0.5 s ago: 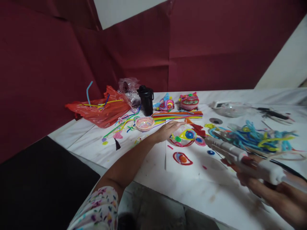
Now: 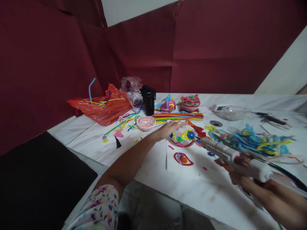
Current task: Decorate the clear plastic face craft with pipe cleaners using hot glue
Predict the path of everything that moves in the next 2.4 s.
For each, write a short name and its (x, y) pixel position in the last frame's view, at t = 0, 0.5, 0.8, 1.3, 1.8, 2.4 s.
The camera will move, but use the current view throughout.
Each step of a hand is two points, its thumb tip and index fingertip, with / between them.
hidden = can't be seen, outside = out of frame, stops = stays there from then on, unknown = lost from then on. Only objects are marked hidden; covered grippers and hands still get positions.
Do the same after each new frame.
white hot glue gun: (235, 158) (227, 159) (226, 156) (220, 151) stops
left hand: (181, 122)/(191, 125) (184, 128)/(189, 124) (185, 136)/(189, 124) stops
right hand: (228, 170)/(221, 163) (229, 170)/(222, 167) (224, 165)/(218, 168) (223, 161)/(219, 169) (221, 161)/(218, 168) (222, 163)/(214, 165)

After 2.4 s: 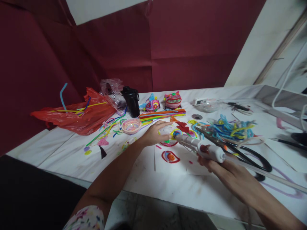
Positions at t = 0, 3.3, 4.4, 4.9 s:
white hot glue gun: (200, 146) hidden (293, 165) (293, 165)
left hand: (171, 137)/(174, 123) (168, 132)/(173, 123) (162, 126)/(166, 125) (164, 126)/(163, 129)

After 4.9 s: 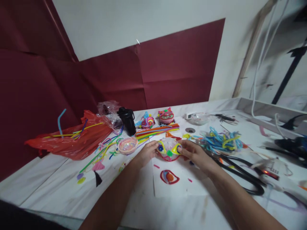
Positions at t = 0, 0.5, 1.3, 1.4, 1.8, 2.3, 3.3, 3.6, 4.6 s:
right hand: (177, 148)/(176, 145) (179, 147)/(177, 142) (184, 153)/(179, 145) (183, 153)/(178, 146) (185, 142)/(180, 136) unknown

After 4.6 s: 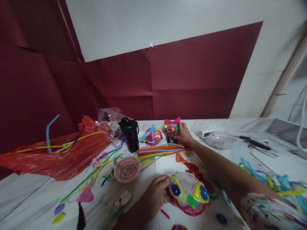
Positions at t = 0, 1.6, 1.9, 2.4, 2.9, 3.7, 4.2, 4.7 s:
clear plastic face craft with blue eyes: (189, 192) (188, 198) (184, 195) (182, 198) (181, 197) (204, 225) stops
red pipe cleaner ear piece: (199, 176) (199, 176) (199, 176) (199, 176) (199, 175) (229, 207) (224, 213) (215, 211)
left hand: (172, 178)/(172, 185) (170, 177)/(172, 180) (166, 173)/(169, 172) (167, 176)/(166, 176) (164, 175)/(166, 177) (214, 204)/(203, 179) (213, 202)/(205, 201) (209, 208)/(204, 211)
right hand: (172, 135)/(175, 124) (194, 150)/(194, 155) (223, 181)/(222, 180) unknown

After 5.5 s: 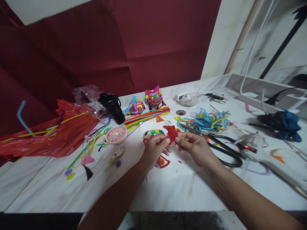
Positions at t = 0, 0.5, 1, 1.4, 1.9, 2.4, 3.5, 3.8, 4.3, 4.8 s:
red pipe cleaner ear piece: (172, 135) (171, 135) (175, 137) (175, 140) (181, 153) (178, 153) (174, 139) stops
left hand: (171, 139)/(169, 142) (170, 139)/(168, 143) (175, 141)/(173, 144) (176, 145)/(174, 149) (179, 158)/(174, 165) (174, 157)/(171, 162) (169, 142)/(172, 140) (168, 142)/(172, 142) (167, 141)/(169, 142) (169, 142)/(168, 143)
right hand: (174, 140)/(176, 139) (174, 141)/(173, 140) (175, 139)/(174, 141) (175, 141)/(174, 143) (178, 143)/(176, 146) (181, 145)/(175, 148) (175, 146)/(172, 146) (175, 147)/(170, 146) (175, 144)/(176, 143) (174, 144)/(175, 147)

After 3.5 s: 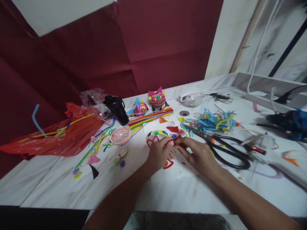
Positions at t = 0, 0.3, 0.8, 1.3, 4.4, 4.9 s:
red pipe cleaner ear piece: (176, 140) (175, 141) (174, 139) (174, 140) hidden (192, 119)
pink pipe cleaner triangle: (93, 160) (93, 160) (93, 160) (93, 160) (88, 162) (82, 145)
black pipe cleaner triangle: (94, 172) (94, 172) (94, 172) (94, 172) (94, 172) (96, 155)
left hand: (172, 143)/(175, 141) (171, 143)/(175, 143) (170, 142)/(172, 143) (172, 142)/(172, 144) (89, 162)/(86, 157) (85, 144)/(83, 145)

